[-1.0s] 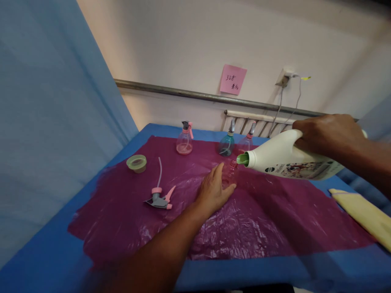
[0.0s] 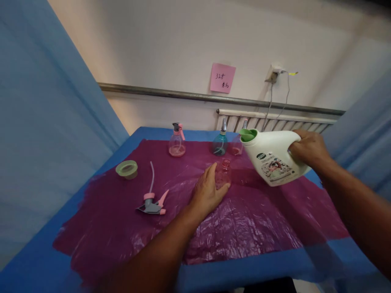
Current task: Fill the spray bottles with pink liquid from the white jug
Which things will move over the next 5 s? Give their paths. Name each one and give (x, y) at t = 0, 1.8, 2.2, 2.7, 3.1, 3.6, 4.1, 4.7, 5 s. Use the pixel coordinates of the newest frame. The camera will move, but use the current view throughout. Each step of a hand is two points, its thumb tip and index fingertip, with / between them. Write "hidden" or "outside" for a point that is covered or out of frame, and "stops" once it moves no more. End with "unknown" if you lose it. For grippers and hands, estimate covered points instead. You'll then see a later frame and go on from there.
pink and gray spray head: (152, 207) (152, 207) (152, 207) (152, 207) (152, 207) (154, 218) (199, 156) (239, 142) (231, 156)

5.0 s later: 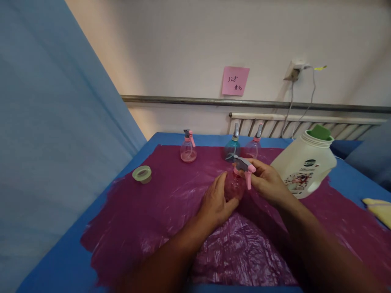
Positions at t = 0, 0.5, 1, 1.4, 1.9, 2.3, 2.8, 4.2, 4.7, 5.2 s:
clear pink bottle: (233, 186) (233, 187) (230, 187) (230, 186) (229, 186) (228, 185) (226, 187) hidden hidden (231, 181)
pink and gray spray head: (243, 165) (241, 169) (235, 166) (235, 164) (235, 162) (235, 161) (231, 164) (228, 152) (231, 157) (233, 152)
right hand: (236, 175)/(236, 167) (237, 176)/(237, 168) (230, 174)/(232, 167) (236, 172)/(234, 168) (238, 171)/(233, 165) (231, 172)/(237, 169) (229, 171)/(232, 170) (226, 167)/(228, 156) (229, 170)/(230, 161) (229, 163)/(229, 158)

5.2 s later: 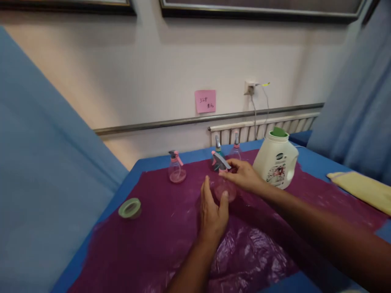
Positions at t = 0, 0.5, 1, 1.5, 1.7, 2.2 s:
clear pink bottle: (225, 190) (196, 170) (196, 166) stops
pink and gray spray head: (221, 162) (197, 150) (192, 146) stops
clear teal bottle: (217, 163) (217, 163) (217, 163) (218, 162) (221, 165) (224, 196)
green and gray spray head: (218, 142) (218, 142) (218, 142) (219, 141) (221, 142) (223, 172)
left hand: (223, 194)/(209, 178) (220, 196)/(221, 196) (219, 196)/(220, 193) (216, 193)/(216, 188) (216, 191)/(212, 183) (235, 199)/(222, 183)
right hand: (219, 173)/(218, 169) (194, 157)/(196, 154) (199, 152)/(198, 146) (218, 145)/(217, 140) (220, 147)/(219, 141) (224, 181)/(220, 170)

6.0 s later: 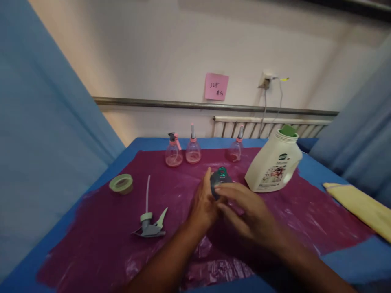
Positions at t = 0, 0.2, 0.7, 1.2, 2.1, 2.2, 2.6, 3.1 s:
white jug with green spout: (274, 162) (274, 162) (271, 162) (278, 161) (284, 168) (283, 167) (285, 167) (287, 165)
left hand: (226, 193)/(209, 168) (223, 190)/(210, 169) (222, 190)/(212, 171) (223, 191)/(213, 171) (225, 191)/(216, 169) (225, 192)/(216, 169) (225, 193)/(219, 168) (226, 194)/(221, 169)
right hand: (224, 208)/(213, 195) (280, 181)/(283, 170) (282, 161)/(283, 160) (290, 157)/(289, 155) (293, 150)/(286, 147) (293, 150)/(286, 147) (290, 149)/(287, 146) (291, 148)/(287, 146)

